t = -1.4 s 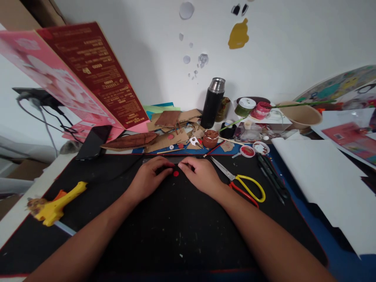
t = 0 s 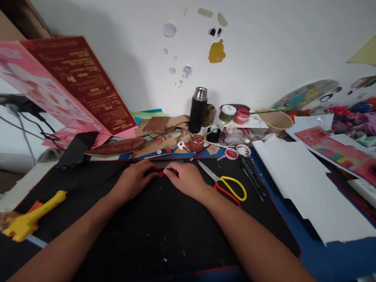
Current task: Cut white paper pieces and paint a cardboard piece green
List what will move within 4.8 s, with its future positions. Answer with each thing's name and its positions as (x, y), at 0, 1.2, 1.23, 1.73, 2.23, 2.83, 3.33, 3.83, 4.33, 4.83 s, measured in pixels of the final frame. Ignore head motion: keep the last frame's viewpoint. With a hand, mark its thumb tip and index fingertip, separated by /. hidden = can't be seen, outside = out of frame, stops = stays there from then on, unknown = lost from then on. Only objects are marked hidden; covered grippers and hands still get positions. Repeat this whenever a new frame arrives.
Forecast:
brown boat-shaped cardboard piece: (116, 146) (116, 146) (116, 146) (120, 146) (122, 146) (121, 148) (125, 158) (127, 156) (149, 167) (162, 156)
left hand: (158, 172)/(159, 173) (159, 172)/(159, 173) (159, 172)/(159, 173) (126, 156)/(120, 137) (118, 158)/(121, 137) (120, 154)/(118, 136) (130, 153)/(135, 150) (132, 150)/(135, 146) (147, 177)/(144, 156) (161, 165)/(160, 143)
right hand: (165, 171)/(164, 172) (165, 172)/(164, 172) (165, 172)/(164, 172) (165, 172)/(164, 173) (165, 172)/(164, 173) (165, 171)/(164, 172) (166, 169)/(165, 172) (167, 169)/(165, 172) (175, 156)/(173, 161) (182, 151)/(179, 155)

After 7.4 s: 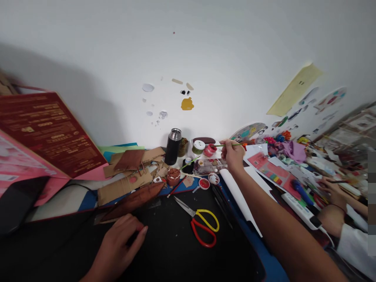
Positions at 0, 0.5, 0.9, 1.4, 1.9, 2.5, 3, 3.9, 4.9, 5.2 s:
green paintbrush: (227, 145) (227, 147) (227, 148) (226, 136) (189, 134) (184, 138) (185, 136) hidden hidden hidden

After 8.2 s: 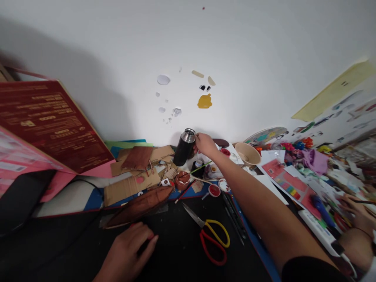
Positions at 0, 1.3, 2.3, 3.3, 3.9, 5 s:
right hand: (194, 136)/(191, 143) (193, 137)/(191, 143) (193, 139)/(191, 145) (199, 142)/(196, 144) (196, 152)/(194, 152) (199, 150)/(195, 150)

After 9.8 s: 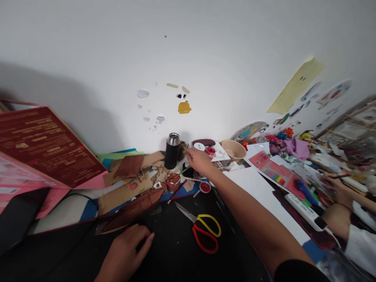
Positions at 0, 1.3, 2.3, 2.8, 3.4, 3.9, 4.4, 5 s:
green paintbrush: (186, 150) (190, 149) (199, 151) (203, 191) (215, 210) (213, 209) (205, 210) (204, 212)
right hand: (188, 155)/(184, 152) (190, 151)/(184, 149) (199, 155)/(194, 153) (201, 194)/(194, 191) (214, 214)/(207, 207) (209, 215)/(205, 207) (198, 227)/(200, 208) (200, 158)/(203, 148)

